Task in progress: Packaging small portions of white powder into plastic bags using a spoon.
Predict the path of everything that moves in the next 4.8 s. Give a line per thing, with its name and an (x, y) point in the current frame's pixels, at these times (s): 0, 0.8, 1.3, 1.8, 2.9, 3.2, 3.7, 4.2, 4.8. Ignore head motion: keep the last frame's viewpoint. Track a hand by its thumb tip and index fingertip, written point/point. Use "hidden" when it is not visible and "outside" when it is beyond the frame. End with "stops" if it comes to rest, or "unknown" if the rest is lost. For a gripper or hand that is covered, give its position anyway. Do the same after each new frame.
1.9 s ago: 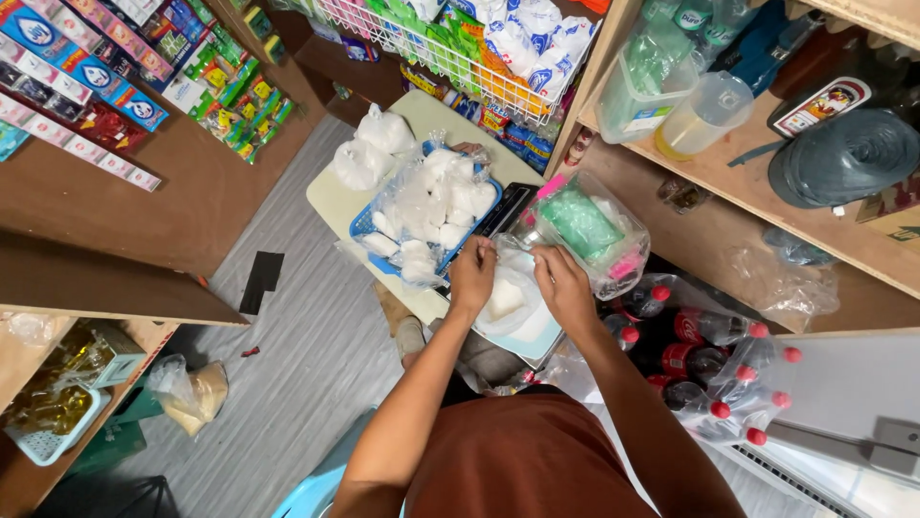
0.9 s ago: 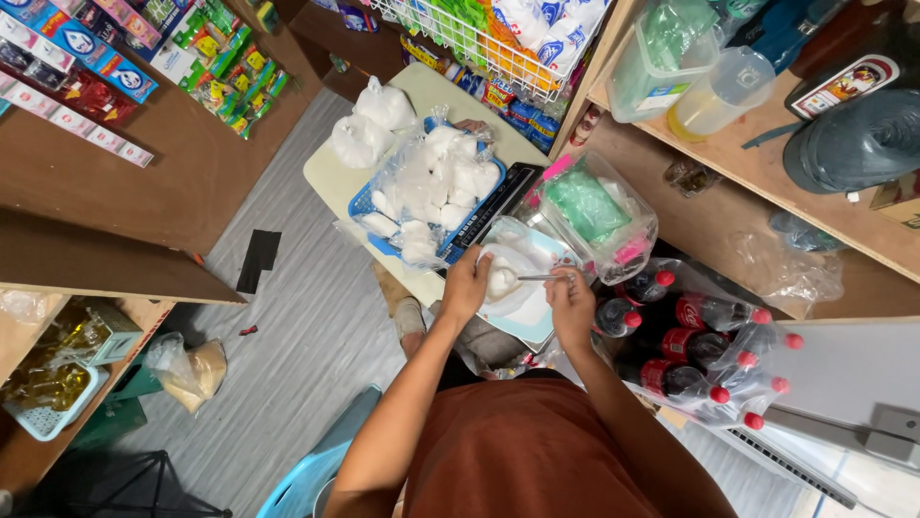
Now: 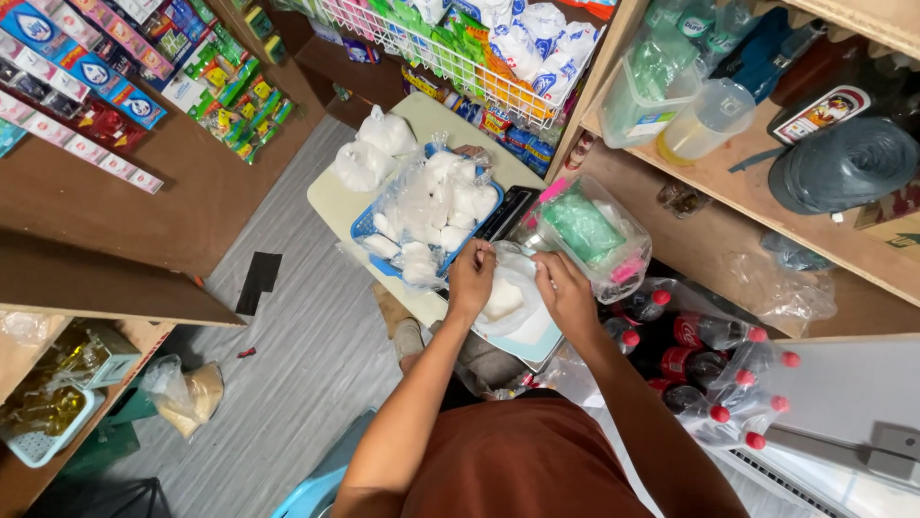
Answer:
metal spoon: (525, 256) (514, 303) (517, 304) (517, 304) (525, 291) (519, 292) (522, 298) (516, 299) (529, 300)
left hand: (490, 251)/(491, 251) (485, 254)/(486, 253) (486, 255)/(487, 255) (496, 257)/(497, 255) (472, 301)/(484, 297) (462, 309)/(455, 295) (469, 307)/(468, 298) (469, 314)/(476, 296) (465, 302)/(467, 294)
right hand: (537, 267)/(534, 257) (531, 296)/(535, 285) (524, 255)/(523, 253) (540, 258)/(538, 251) (549, 291)/(546, 285) (543, 290)/(540, 283) (555, 296)/(545, 292) (541, 295)/(532, 294) (565, 295)/(555, 293)

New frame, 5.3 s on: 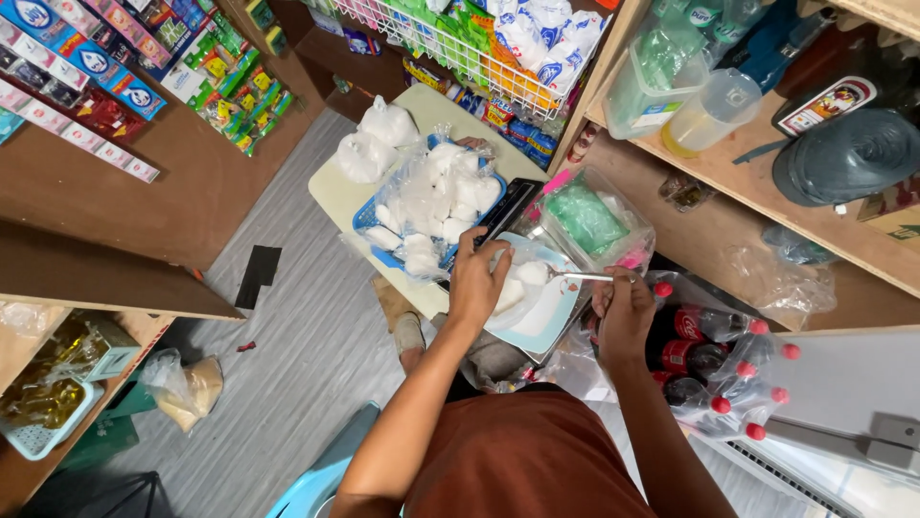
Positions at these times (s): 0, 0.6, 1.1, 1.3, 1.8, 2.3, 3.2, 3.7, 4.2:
metal spoon: (566, 275) (571, 258) (546, 246) (539, 248) (530, 296) (528, 289) (538, 291) (570, 252) (530, 242)
left hand: (510, 253)/(504, 245) (511, 264)/(506, 240) (518, 270)/(516, 239) (518, 269)/(514, 237) (516, 259)/(499, 225) (516, 240)/(505, 224) (501, 313)/(497, 294) (500, 244)/(487, 244) (499, 247)/(497, 246)
right hand: (619, 273)/(604, 274) (625, 257)/(611, 256) (584, 241)/(576, 241) (549, 261)/(544, 253) (566, 290)/(556, 289) (547, 290)/(544, 283) (577, 287)/(567, 286) (619, 248)/(608, 247) (545, 248)/(541, 241)

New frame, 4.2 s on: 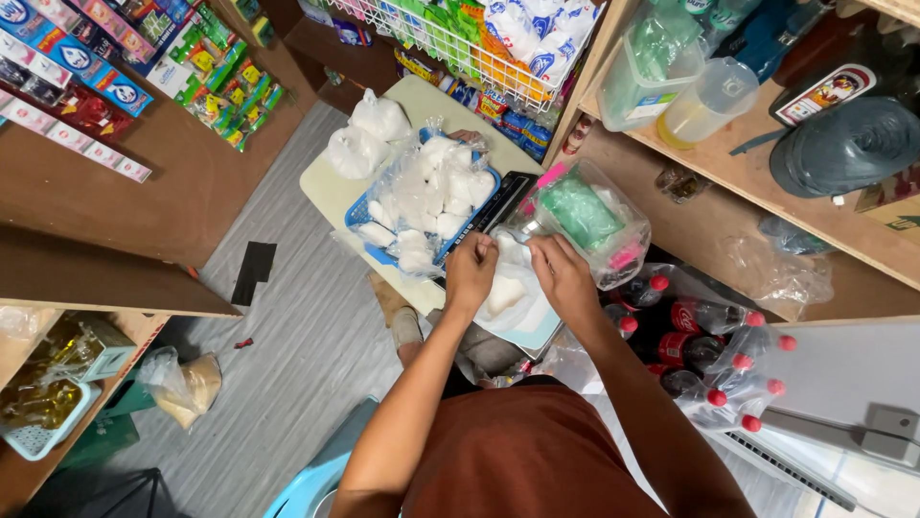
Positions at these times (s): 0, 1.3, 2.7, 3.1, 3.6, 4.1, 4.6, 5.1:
metal spoon: (523, 243) (524, 297) stops
small plastic bag of white powder: (510, 255) (518, 254) (501, 274) (511, 279) (507, 274) (520, 250) stops
left hand: (493, 247)/(491, 246) (522, 218)/(525, 215) (481, 248)/(507, 237) (500, 244)/(521, 232) (485, 233)/(501, 222) (515, 227)/(524, 217) (520, 234)/(507, 216) (509, 242)/(502, 235)
right hand: (538, 249)/(535, 242) (516, 244)/(512, 245) (523, 291)/(515, 260) (522, 288)/(512, 275) (512, 293)/(505, 271) (542, 227)/(540, 208) (526, 233)/(525, 233) (536, 234)/(534, 224)

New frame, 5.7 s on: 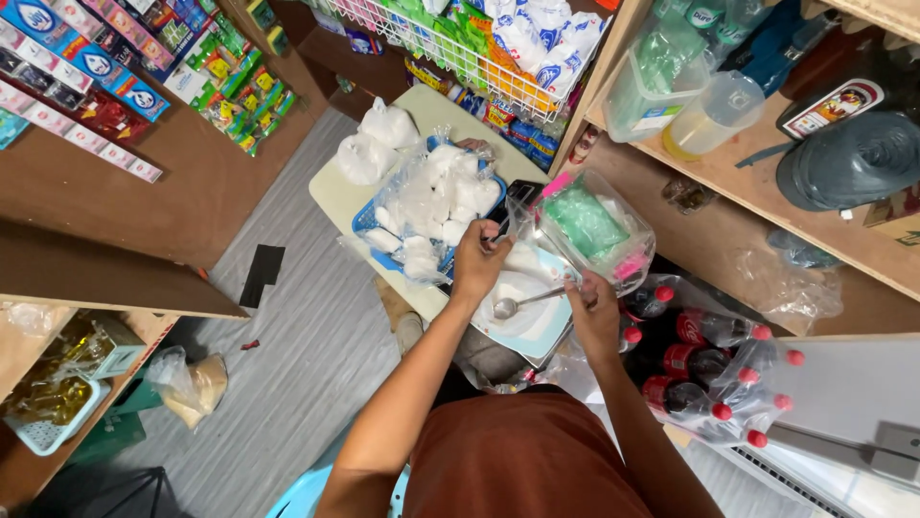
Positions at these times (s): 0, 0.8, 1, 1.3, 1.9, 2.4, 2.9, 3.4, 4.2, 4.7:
metal spoon: (528, 301) (528, 301) (528, 301) (531, 306) (527, 291) (555, 288) (571, 241) (532, 246) (524, 304) (524, 304)
small plastic bag of white powder: (520, 253) (516, 257) (520, 264) (517, 268) (517, 273) (518, 269) (525, 258) (517, 258) (521, 241) (522, 264)
left hand: (512, 237)/(497, 227) (503, 240)/(495, 248) (504, 252)/(494, 259) (501, 259)/(493, 263) (501, 260)/(495, 264) (504, 262)/(497, 268) (508, 264)/(501, 268) (505, 262)/(500, 265) (511, 228)/(517, 230) (499, 228)/(486, 195)
right hand: (568, 284)/(582, 272) (536, 237)/(544, 241) (542, 270)/(548, 271) (571, 292)/(579, 283) (541, 296)/(540, 288) (589, 283)/(580, 281) (618, 229)/(606, 229) (546, 251)/(544, 242) (535, 261)/(554, 220) (514, 286)/(506, 265)

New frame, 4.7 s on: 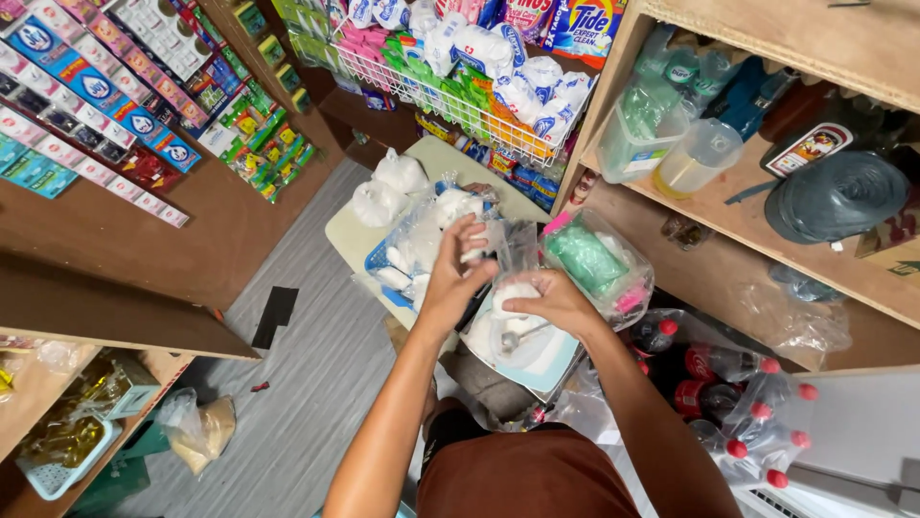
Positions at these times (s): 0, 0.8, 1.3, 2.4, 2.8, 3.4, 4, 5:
small plastic bag of white powder: (513, 289) (414, 252) (434, 253) hidden hidden hidden hidden hidden
green pack of plastic bags: (586, 258) (586, 258) (586, 258) (564, 242) (580, 293) (571, 317) (561, 320) (545, 326)
left hand: (487, 253)/(475, 223) (404, 237)/(418, 230) (441, 254)/(448, 251) (506, 288)/(508, 275) (534, 305)/(535, 292) (542, 330)/(540, 296) (536, 323)/(538, 305) (523, 321)/(517, 306)
right hand: (505, 310)/(499, 290) (530, 316)/(523, 296) (545, 322)/(530, 310) (573, 270)/(583, 256) (592, 329)/(603, 321) (585, 349)/(596, 327) (563, 346)/(573, 304) (546, 340)/(541, 300)

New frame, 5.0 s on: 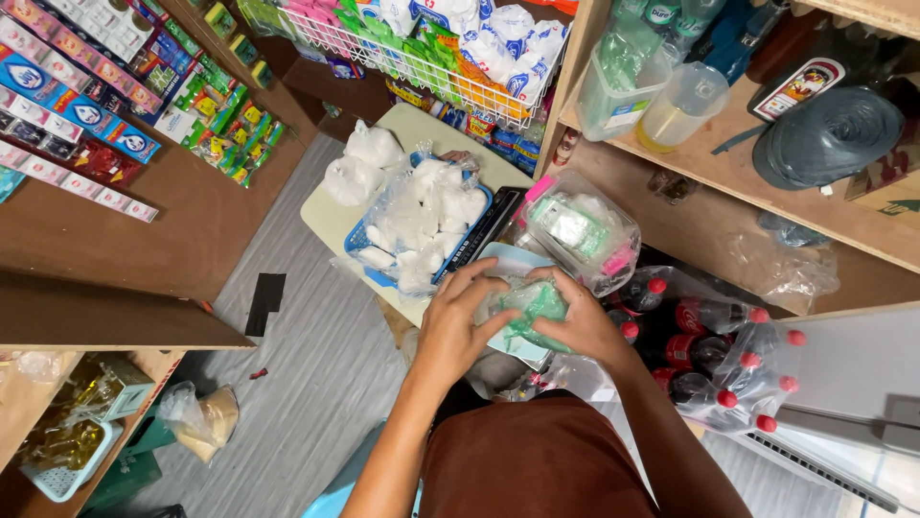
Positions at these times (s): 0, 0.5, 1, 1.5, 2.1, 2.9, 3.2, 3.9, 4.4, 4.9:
green pack of plastic bags: (532, 309) (534, 322) (527, 319) (546, 330) (538, 316) (653, 201) (567, 201) (553, 233) stops
empty clear plastic bag: hidden hidden (500, 280) (451, 310) (504, 292) (516, 218) (535, 250) (473, 267) (479, 268) (483, 286)
left hand: (508, 306)/(502, 290) (507, 298)/(507, 288) (489, 264)/(491, 269) (407, 241)/(424, 245) (513, 272)/(513, 266) (495, 211)/(489, 213) (566, 223)/(542, 213) (431, 230)/(434, 228) (408, 257)/(411, 240) (434, 280)/(419, 275)
right hand: (536, 321)/(529, 279) (532, 335)/(523, 289) (518, 336)/(523, 277) (533, 313)/(528, 303) (531, 311)/(530, 293) (680, 178)/(675, 176) (566, 204)/(586, 185) (520, 283)/(515, 278) (545, 262)/(538, 265) (535, 268)/(544, 281)

